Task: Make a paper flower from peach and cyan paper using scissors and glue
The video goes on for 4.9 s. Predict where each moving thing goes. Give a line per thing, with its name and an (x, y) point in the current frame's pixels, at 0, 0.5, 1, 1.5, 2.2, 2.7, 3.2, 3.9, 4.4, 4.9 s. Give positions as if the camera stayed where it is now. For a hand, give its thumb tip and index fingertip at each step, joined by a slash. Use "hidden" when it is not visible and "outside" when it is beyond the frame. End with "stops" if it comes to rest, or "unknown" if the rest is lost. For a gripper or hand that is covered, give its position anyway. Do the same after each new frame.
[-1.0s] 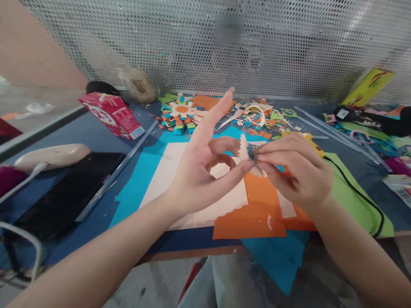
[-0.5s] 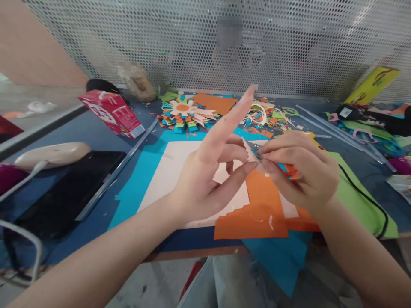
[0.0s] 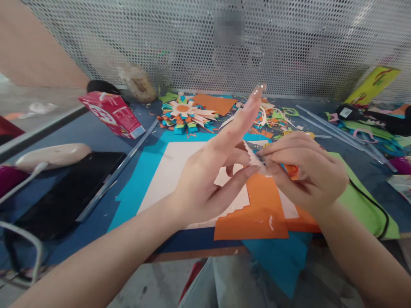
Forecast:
serrated peach paper flower with cyan center: (256, 159) (252, 161) (256, 150) (254, 151) (250, 152) (258, 146) (258, 146) (253, 152) (251, 150) (252, 156)
left hand: (249, 172)/(260, 110) (243, 154)/(251, 118) (240, 151)/(247, 115) (239, 151)/(242, 113) (237, 151)/(231, 107) (220, 130)/(210, 99) (241, 147)/(242, 117) (239, 151)/(250, 122) (239, 152)/(236, 108) (204, 120)/(190, 79)
right hand: (269, 162)/(265, 173) (251, 161)/(257, 156) (252, 154)/(256, 150) (250, 154)/(260, 160) (245, 153)/(260, 161) (257, 145)/(265, 151) (252, 149)/(253, 146) (249, 153)/(260, 161) (249, 154)/(266, 160) (249, 154)/(267, 164)

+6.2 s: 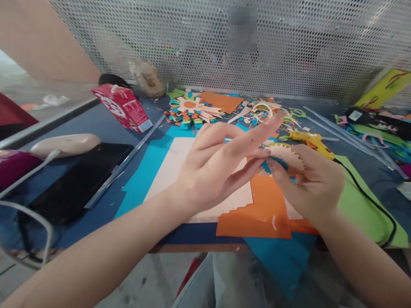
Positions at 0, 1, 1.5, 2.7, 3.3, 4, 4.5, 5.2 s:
serrated peach paper flower with cyan center: (279, 161) (266, 163) (290, 149) (284, 154) (288, 151) (289, 149) (287, 148) (282, 151)
left hand: (260, 159)/(314, 114) (238, 135)/(228, 87) (266, 168)/(281, 155) (257, 162)/(296, 133) (259, 161)/(296, 137) (258, 164)/(296, 149) (257, 173)/(286, 160) (258, 157)/(279, 112)
right hand: (271, 160)/(269, 165) (261, 161)/(272, 176) (283, 148)/(287, 157) (270, 155)/(280, 148) (274, 150)/(280, 145) (274, 151)/(284, 146) (271, 155)/(290, 141) (269, 156)/(288, 135)

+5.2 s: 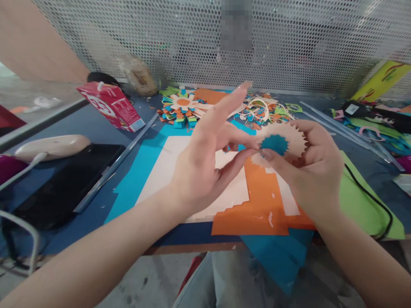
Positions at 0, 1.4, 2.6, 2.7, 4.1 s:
serrated peach paper flower with cyan center: (276, 145) (281, 141) (312, 122) (313, 123) (228, 126)
left hand: (251, 152)/(268, 102) (251, 153)/(283, 133) (268, 183)/(296, 176) (274, 191)/(298, 187) (225, 130)/(222, 114)
right hand: (263, 151)/(282, 129) (262, 142)/(273, 135) (299, 117)/(299, 116) (311, 110)/(309, 110) (234, 128)/(239, 127)

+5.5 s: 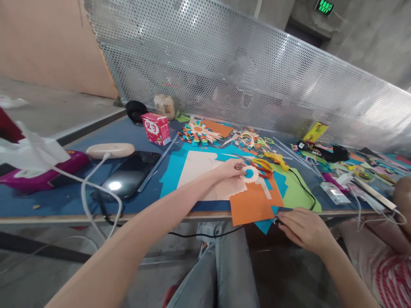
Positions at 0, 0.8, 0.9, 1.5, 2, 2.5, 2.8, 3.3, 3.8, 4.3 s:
serrated peach paper flower with cyan center: (250, 174) (248, 172) (250, 172) (236, 156) (239, 153) (236, 155) stops
left hand: (248, 174)/(247, 168) (250, 173)/(247, 167) (250, 173)/(247, 165) (240, 157)/(235, 148) (164, 154)/(137, 148) (155, 164)/(123, 156) (154, 164)/(120, 153) (215, 156)/(203, 145) (236, 158)/(230, 154) (216, 152)/(211, 145)
right hand: (277, 223)/(270, 215) (259, 227)/(251, 213) (265, 228)/(258, 227) (236, 152)/(240, 153) (243, 149)/(243, 150) (241, 152)/(240, 151) (241, 152)/(240, 152) (240, 153)/(239, 152) (236, 157)/(237, 154) (238, 156)/(239, 156)

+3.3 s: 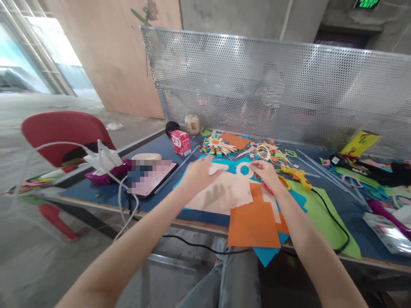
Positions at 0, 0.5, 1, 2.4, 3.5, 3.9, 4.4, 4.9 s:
left hand: (221, 168)/(213, 157) (245, 171)/(240, 166) (221, 165)/(219, 157) (146, 178)/(159, 169) (129, 186)/(142, 182) (131, 185)/(144, 181) (143, 179)/(156, 157) unknown
right hand: (249, 166)/(249, 166) (245, 170)/(247, 167) (247, 169)/(249, 169) (244, 172)/(245, 173) stops

